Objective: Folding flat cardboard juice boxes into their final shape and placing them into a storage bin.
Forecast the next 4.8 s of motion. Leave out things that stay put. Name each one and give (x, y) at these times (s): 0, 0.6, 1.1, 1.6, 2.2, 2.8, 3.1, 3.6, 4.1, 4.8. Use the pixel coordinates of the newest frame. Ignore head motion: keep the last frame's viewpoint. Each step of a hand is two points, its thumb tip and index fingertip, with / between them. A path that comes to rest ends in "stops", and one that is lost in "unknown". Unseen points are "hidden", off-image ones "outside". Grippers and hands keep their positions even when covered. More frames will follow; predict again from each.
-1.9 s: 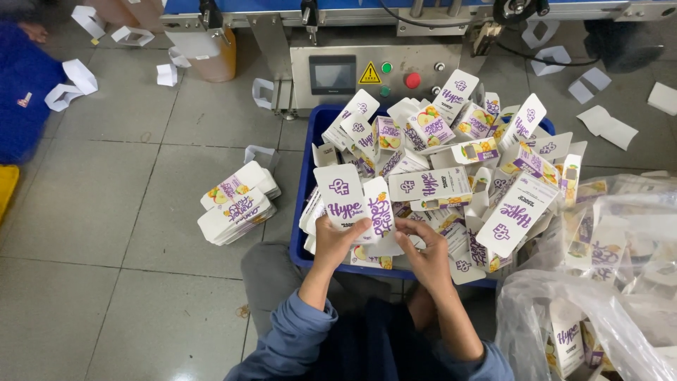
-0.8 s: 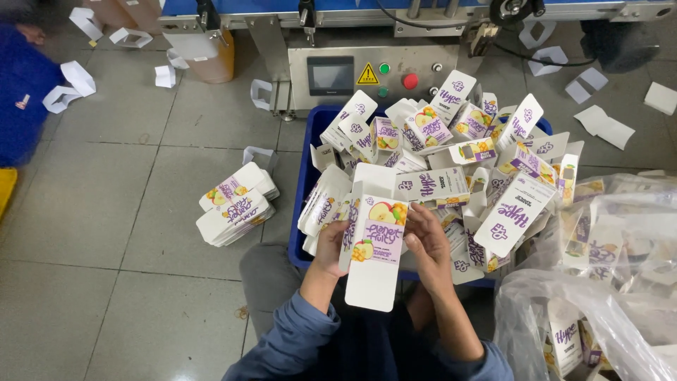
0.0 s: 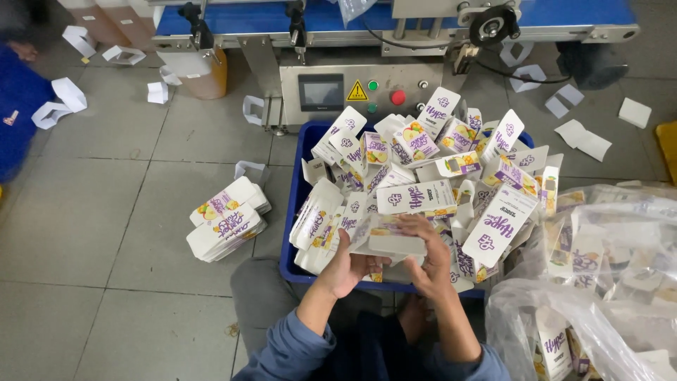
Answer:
white and purple Hype juice carton: (389, 239) (392, 232) (388, 242) (399, 264) (391, 247) (386, 248) (383, 249) (379, 249) (366, 297) (368, 275)
left hand: (331, 225)/(387, 235) (379, 245)/(363, 203) (377, 239)/(363, 195) (388, 255)/(383, 240) (404, 279)/(363, 209) (386, 281)/(362, 213) (387, 282)/(359, 206) (384, 280)/(354, 203) (372, 327)/(357, 257) (376, 311)/(350, 246)
right hand: (403, 255)/(401, 230) (413, 233)/(414, 211) (399, 243)/(411, 195) (413, 242)/(406, 249) (399, 235)/(405, 235) (393, 234)/(392, 218) (392, 230)/(385, 216) (379, 242)/(373, 218) (374, 296)/(373, 275) (374, 290)/(375, 253)

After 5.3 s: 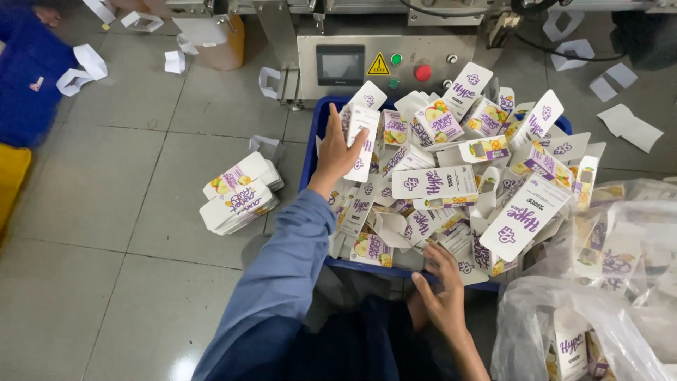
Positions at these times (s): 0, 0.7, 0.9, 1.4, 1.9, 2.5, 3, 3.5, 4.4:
white and purple Hype juice carton: (361, 143) (340, 160) stops
bunch of flat juice cartons: (325, 198) (321, 200) (320, 200) (337, 206) (347, 231) (353, 230) (356, 234) (344, 232) (313, 213)
left hand: (365, 130)/(331, 104) (331, 209)/(323, 190) (337, 198)/(337, 191) (334, 219)/(329, 208) (346, 241)/(363, 209) (373, 260)/(365, 220) (370, 263)/(367, 220) (361, 261)/(361, 217) (353, 245)/(380, 218)
right hand: (416, 274)/(425, 248) (392, 284)/(391, 264) (390, 284)/(388, 265) (394, 275)/(394, 255) (369, 247)/(377, 220) (359, 265)/(360, 223) (358, 264)/(356, 220) (380, 251)/(361, 251) (412, 232)/(401, 221)

